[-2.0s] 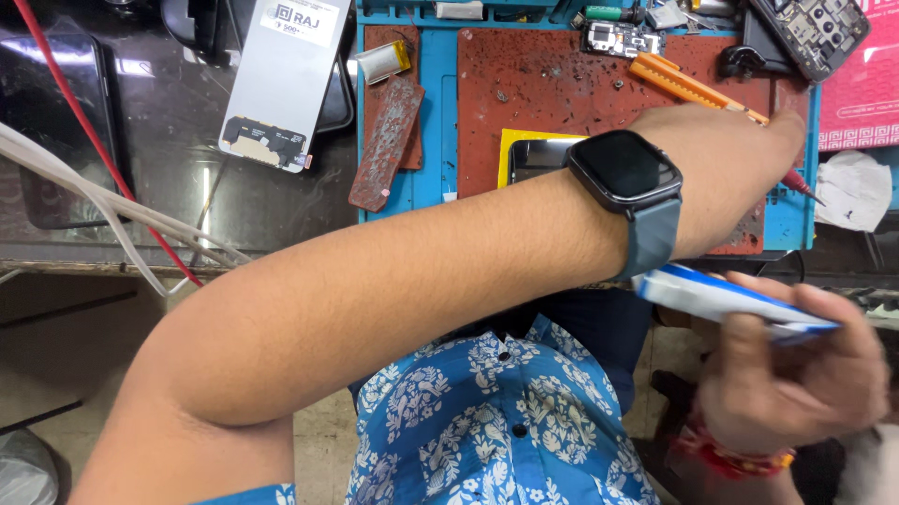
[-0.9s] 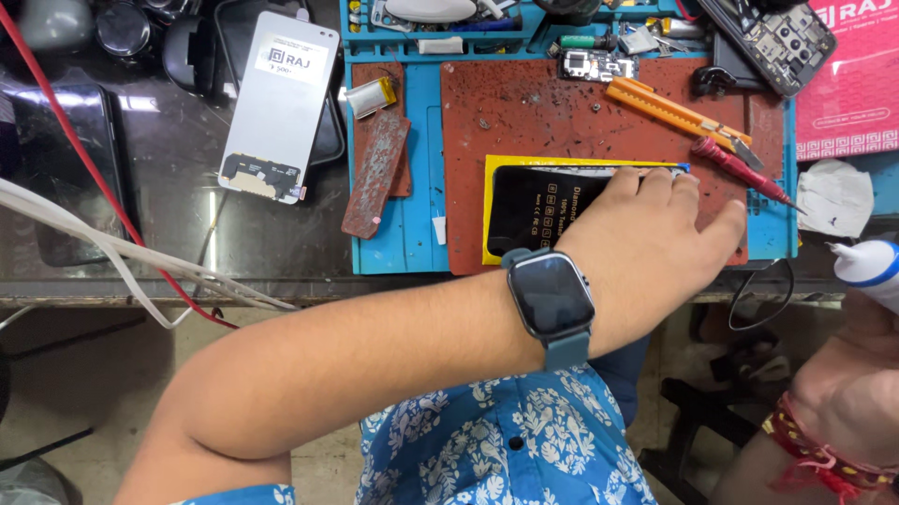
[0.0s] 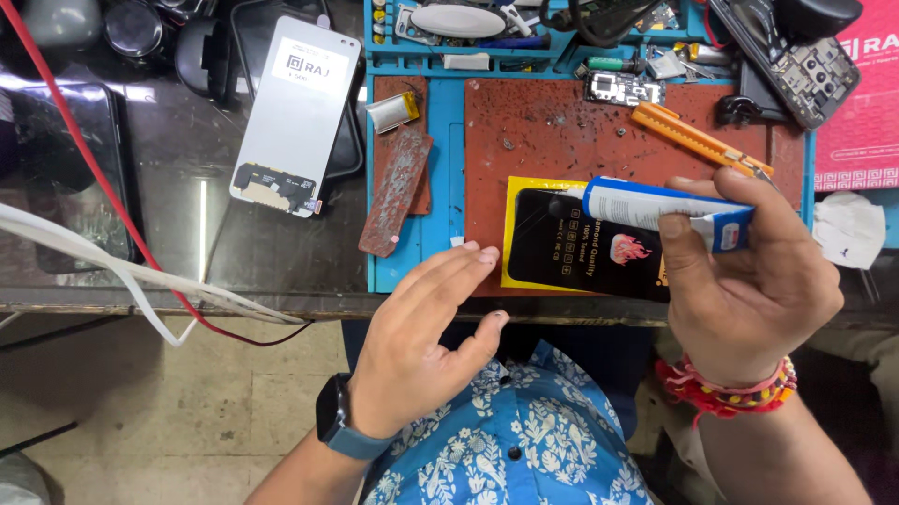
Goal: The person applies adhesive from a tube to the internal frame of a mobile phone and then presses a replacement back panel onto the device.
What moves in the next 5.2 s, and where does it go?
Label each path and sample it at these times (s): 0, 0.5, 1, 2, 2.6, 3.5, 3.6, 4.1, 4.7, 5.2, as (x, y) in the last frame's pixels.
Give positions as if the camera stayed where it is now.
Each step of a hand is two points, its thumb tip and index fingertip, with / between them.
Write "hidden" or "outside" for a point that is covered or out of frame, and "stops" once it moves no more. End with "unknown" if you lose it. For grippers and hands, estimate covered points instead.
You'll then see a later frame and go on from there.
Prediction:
blue and white adhesive tube: (663, 212) (656, 210) (664, 206) (686, 210) (699, 210) (723, 212) (725, 213) (743, 218) (761, 221) (772, 223)
left hand: (497, 318)/(490, 255) (488, 315)/(470, 237) (483, 313)/(395, 193) stops
right hand: (674, 215)/(724, 175) (668, 209)/(713, 174) (677, 206)/(720, 182) (699, 207)/(737, 187) (712, 205)/(751, 185) (742, 219)/(778, 191) (741, 219)/(779, 193) (756, 229)/(795, 204) (776, 236)/(820, 215) (784, 238)/(825, 221)

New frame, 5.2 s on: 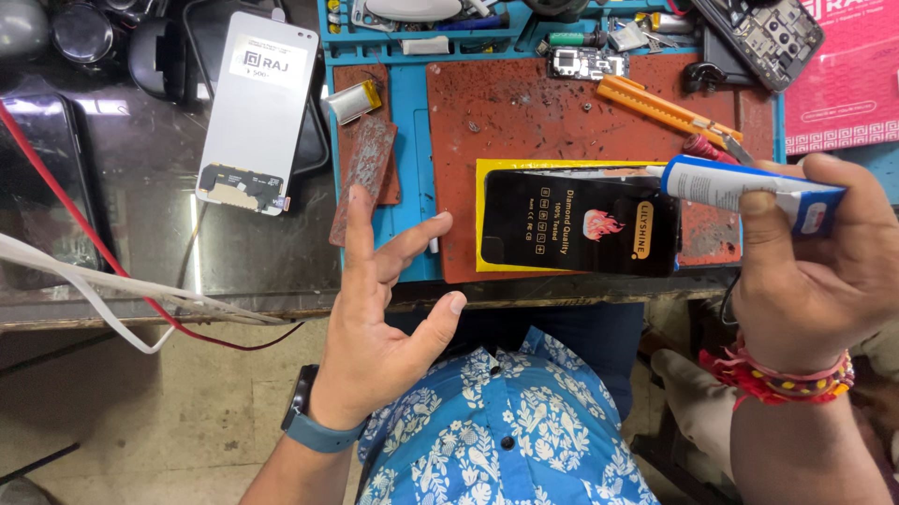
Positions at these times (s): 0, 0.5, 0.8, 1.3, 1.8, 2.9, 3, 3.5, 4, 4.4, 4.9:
blue and white adhesive tube: (746, 191) (760, 190) (770, 190) (785, 191) (794, 196) (796, 213) (796, 213) (846, 189) (757, 286) (748, 279) (769, 265)
left hand: (456, 302)/(355, 187) (457, 299)/(356, 186) (458, 298)/(358, 186) (459, 298)/(359, 185) (458, 297)/(359, 183) (459, 293)/(362, 182) (458, 293)/(360, 183) (464, 296)/(384, 180) (590, 312)/(623, 215) (648, 289)/(729, 160) (671, 247)/(735, 148)
right hand: (758, 205)/(798, 184) (769, 207)/(812, 186) (780, 212)/(819, 187) (793, 220)/(833, 193) (801, 224)/(840, 199) (807, 239)/(848, 213) (808, 239)/(847, 215) (852, 223)/(857, 203) (810, 284)/(786, 256) (799, 279)/(776, 240) (815, 266)/(793, 244)

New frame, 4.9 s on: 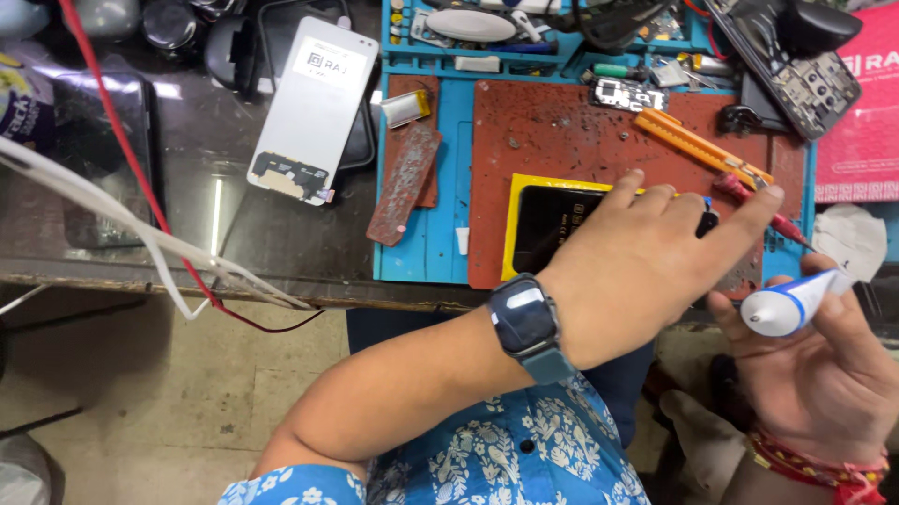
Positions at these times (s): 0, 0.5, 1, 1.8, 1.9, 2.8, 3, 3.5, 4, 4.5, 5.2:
blue and white adhesive tube: (791, 303) (821, 206) (552, 136) (534, 148) (532, 146) (539, 128) (537, 119) (541, 111) (541, 110) (553, 111) (572, 118)
phone with black printed panel: (608, 237) (616, 234) (615, 229) (619, 223) (619, 223) stops
left hand: (703, 271)/(776, 183) (727, 259)/(757, 199) (747, 217)/(760, 176) (748, 223)/(767, 179) (748, 223)/(765, 174) (742, 225)/(761, 173) (732, 236)/(759, 196) (731, 248)/(755, 225) (724, 257)/(742, 232) (731, 250)/(758, 207) (712, 243)/(721, 219)
right hand: (836, 308)/(816, 285) (827, 191)/(838, 164) (563, 146)/(548, 71) (543, 157)/(519, 83) (542, 152)/(518, 80) (545, 134)/(528, 63) (541, 128)/(527, 55) (543, 117)/(534, 47) (544, 118)/(533, 47) (557, 117)/(550, 46) (581, 129)/(572, 57)

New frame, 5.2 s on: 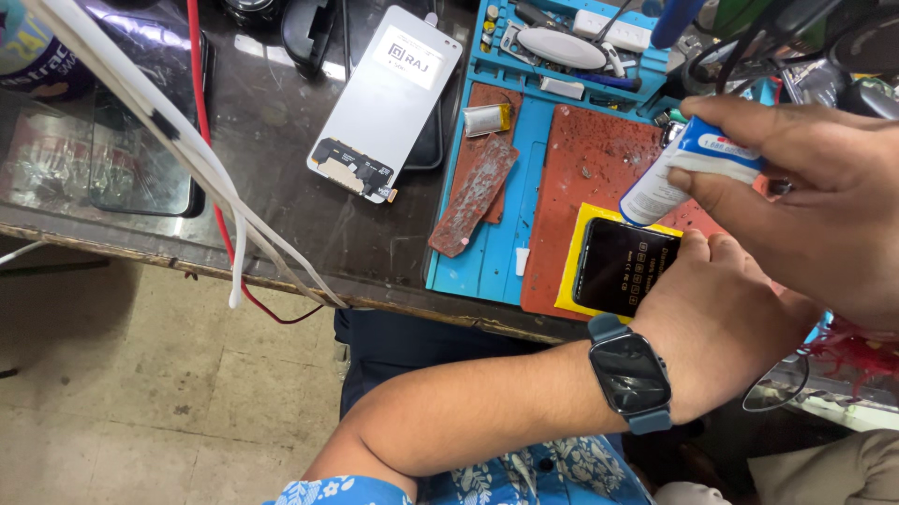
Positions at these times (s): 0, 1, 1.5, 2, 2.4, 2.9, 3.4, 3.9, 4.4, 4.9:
blue and white adhesive tube: (680, 173) outside outside (876, 317) outside stops
phone with black printed panel: (664, 281) (632, 287) (642, 291) (645, 285) stops
left hand: (771, 315)/(781, 292) (738, 323)/(819, 262) (729, 364)/(827, 273) (711, 351)/(790, 249) (595, 334)/(621, 256) (576, 314)/(591, 271) (579, 314)/(587, 251) (577, 312)/(585, 241) (578, 315)/(589, 255) (575, 317)/(587, 254)
right hand: (688, 187)/(695, 113) outside outside outside outside (730, 353)/(759, 299) (708, 362)/(742, 303) (721, 350)/(761, 288) (716, 362)/(759, 244) (714, 351)/(737, 248)

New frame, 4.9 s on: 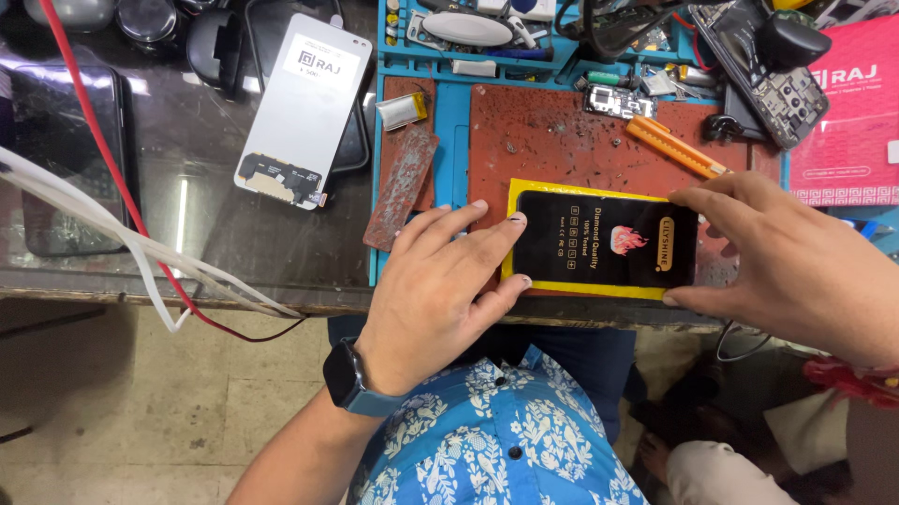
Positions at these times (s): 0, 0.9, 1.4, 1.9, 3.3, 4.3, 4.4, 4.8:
left hand: (520, 283)/(517, 220) (520, 281)/(516, 217) (605, 229)/(600, 190) (620, 206)/(604, 194) (511, 289)/(512, 233) stops
right hand: (676, 295)/(685, 189) (673, 299)/(700, 201) (672, 296)/(697, 200) (673, 296)/(697, 198) (684, 300)/(668, 189) stops

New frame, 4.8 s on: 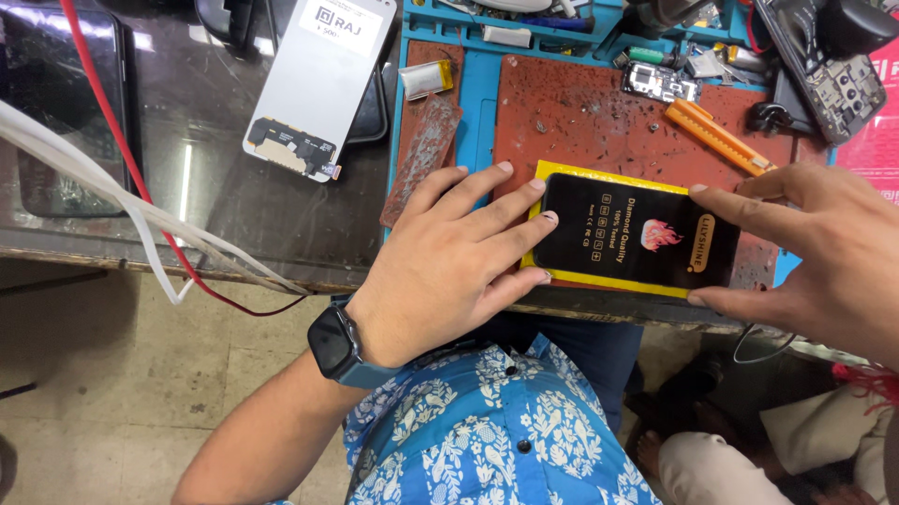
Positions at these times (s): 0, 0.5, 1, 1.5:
phone with black printed panel: (638, 233) (635, 233) (633, 236) (651, 252)
left hand: (540, 280)/(547, 219) (543, 279)/(548, 218) (554, 260)/(545, 226) (555, 257)/(542, 132)
right hand: (711, 295)/(704, 189) (698, 295)/(700, 192) (682, 270)/(705, 170) (681, 287)/(713, 194)

